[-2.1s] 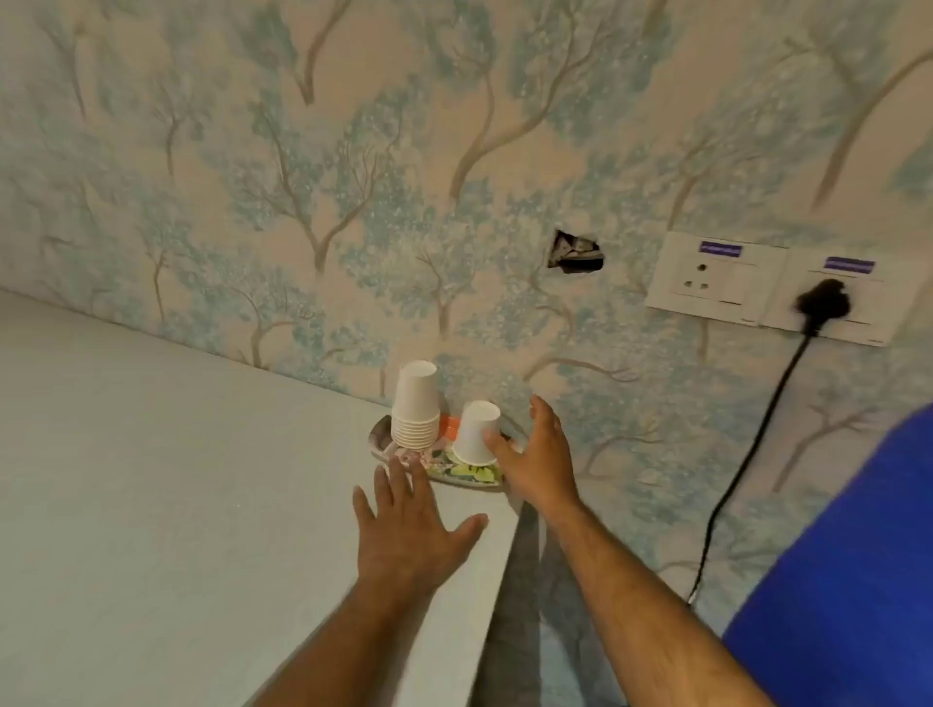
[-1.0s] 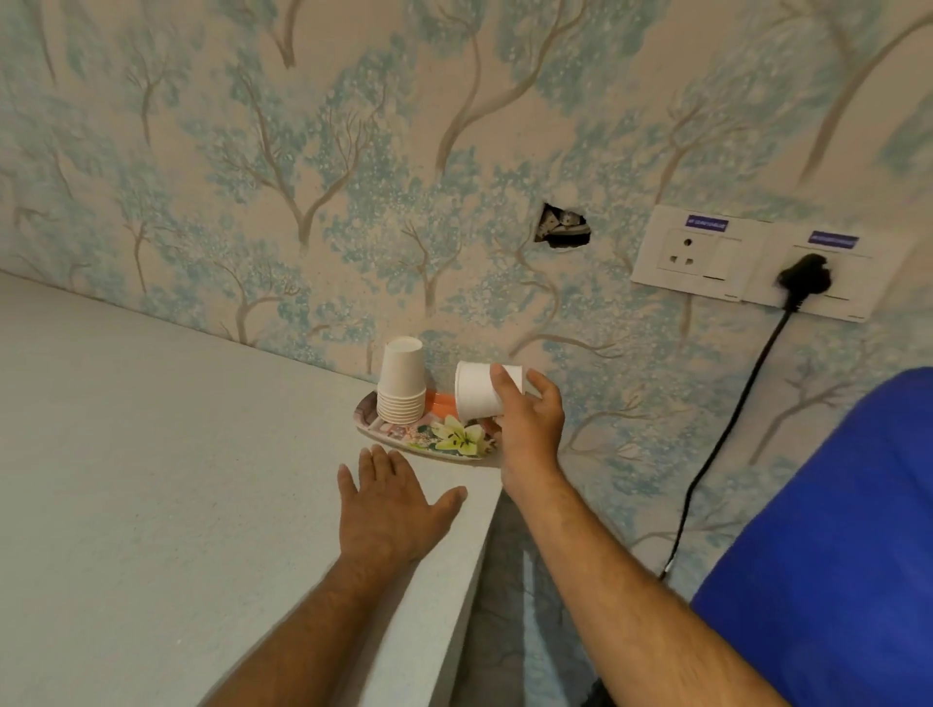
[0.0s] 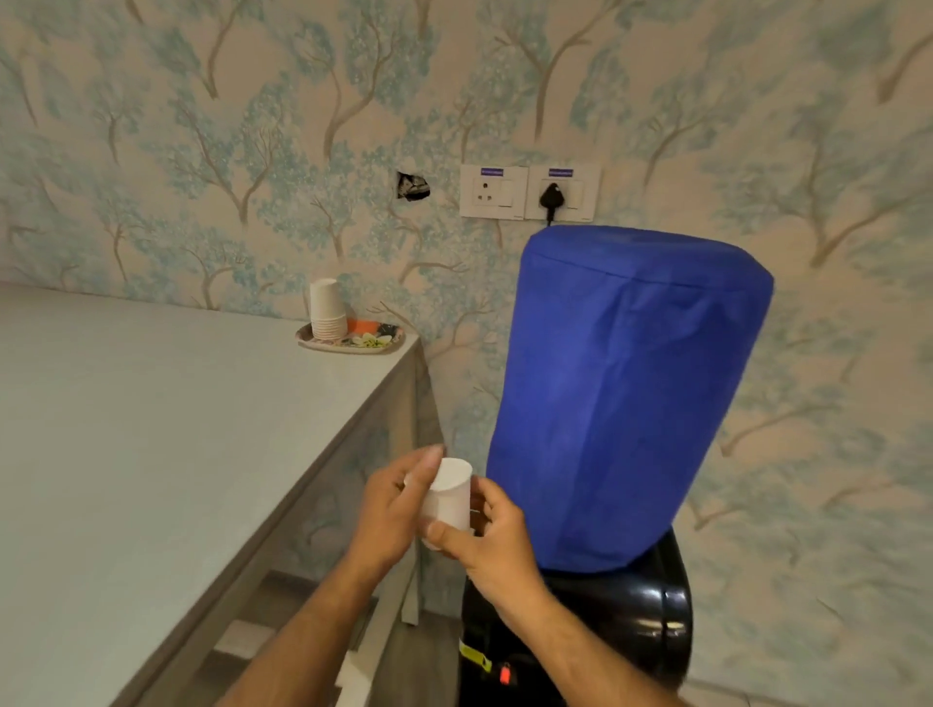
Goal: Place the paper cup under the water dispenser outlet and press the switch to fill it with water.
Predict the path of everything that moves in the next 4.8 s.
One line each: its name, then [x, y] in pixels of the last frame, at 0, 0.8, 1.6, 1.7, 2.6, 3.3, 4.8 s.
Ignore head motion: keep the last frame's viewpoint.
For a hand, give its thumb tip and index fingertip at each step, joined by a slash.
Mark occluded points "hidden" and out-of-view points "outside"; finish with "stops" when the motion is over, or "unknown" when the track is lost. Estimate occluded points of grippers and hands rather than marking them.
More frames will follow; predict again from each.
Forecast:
white paper cup: [448, 500] outside outside outside outside stops
left hand: [438, 453]/[458, 459] [538, 618]/[513, 550] [557, 583]/[517, 519] stops
right hand: [419, 525]/[448, 477] outside/[560, 705] outside outside [561, 706]/outside [562, 688]/outside [563, 690]/outside

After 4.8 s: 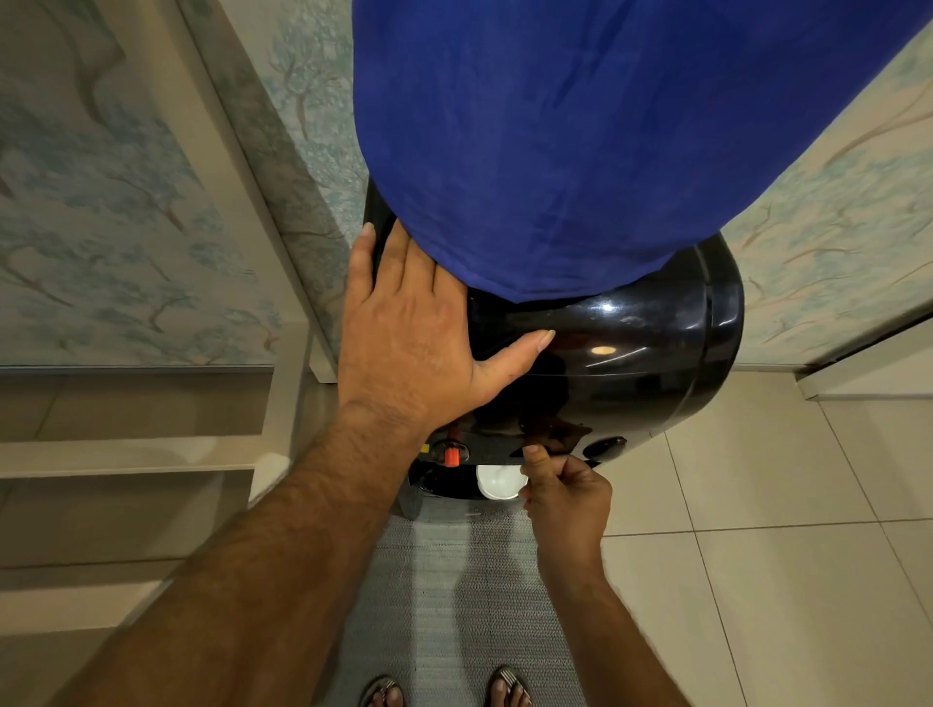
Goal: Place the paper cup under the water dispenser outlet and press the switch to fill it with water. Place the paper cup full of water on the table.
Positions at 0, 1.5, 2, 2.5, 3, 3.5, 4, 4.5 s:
white paper cup: [500, 483] [500, 483] [500, 483] [500, 483] [500, 483] [500, 483] [498, 485] [515, 531]
right hand: [530, 445]/[526, 482] [529, 445]/[530, 480] [529, 446]/[532, 483] [529, 445]/[533, 484] [528, 502]/[541, 511] [465, 510]/[508, 471] [466, 493]/[508, 466] [473, 557]/[518, 499]

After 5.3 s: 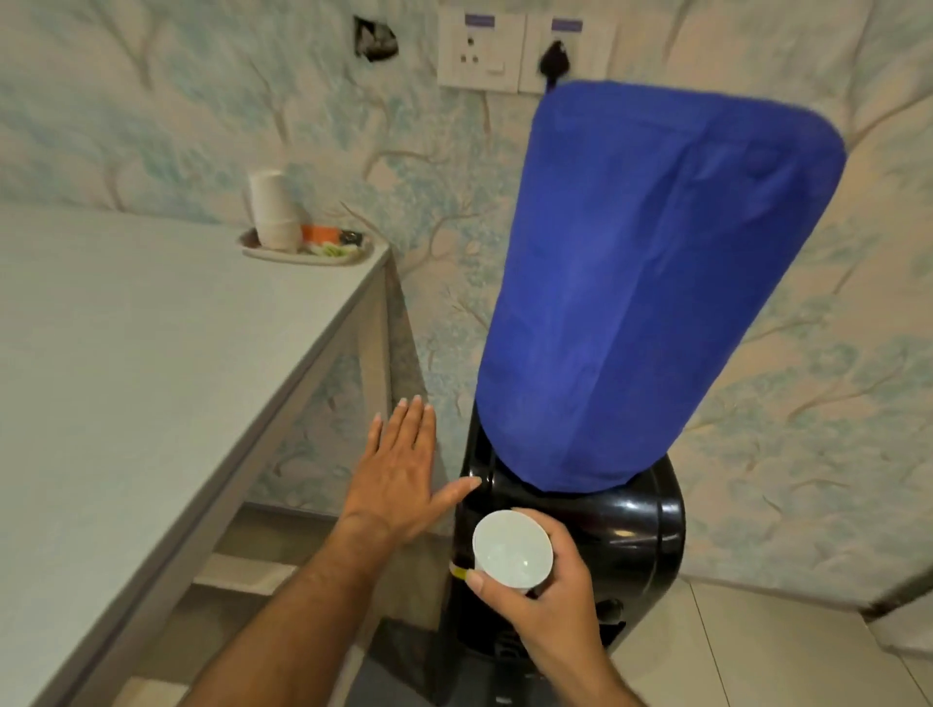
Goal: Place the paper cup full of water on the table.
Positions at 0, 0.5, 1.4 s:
white paper cup: [513, 554] [355, 371] [128, 363]
left hand: [478, 473]/[425, 398] [319, 380]/[256, 310] [89, 428]/[20, 385]
right hand: [464, 592]/[507, 519] [328, 392]/[383, 337] [107, 383]/[185, 325]

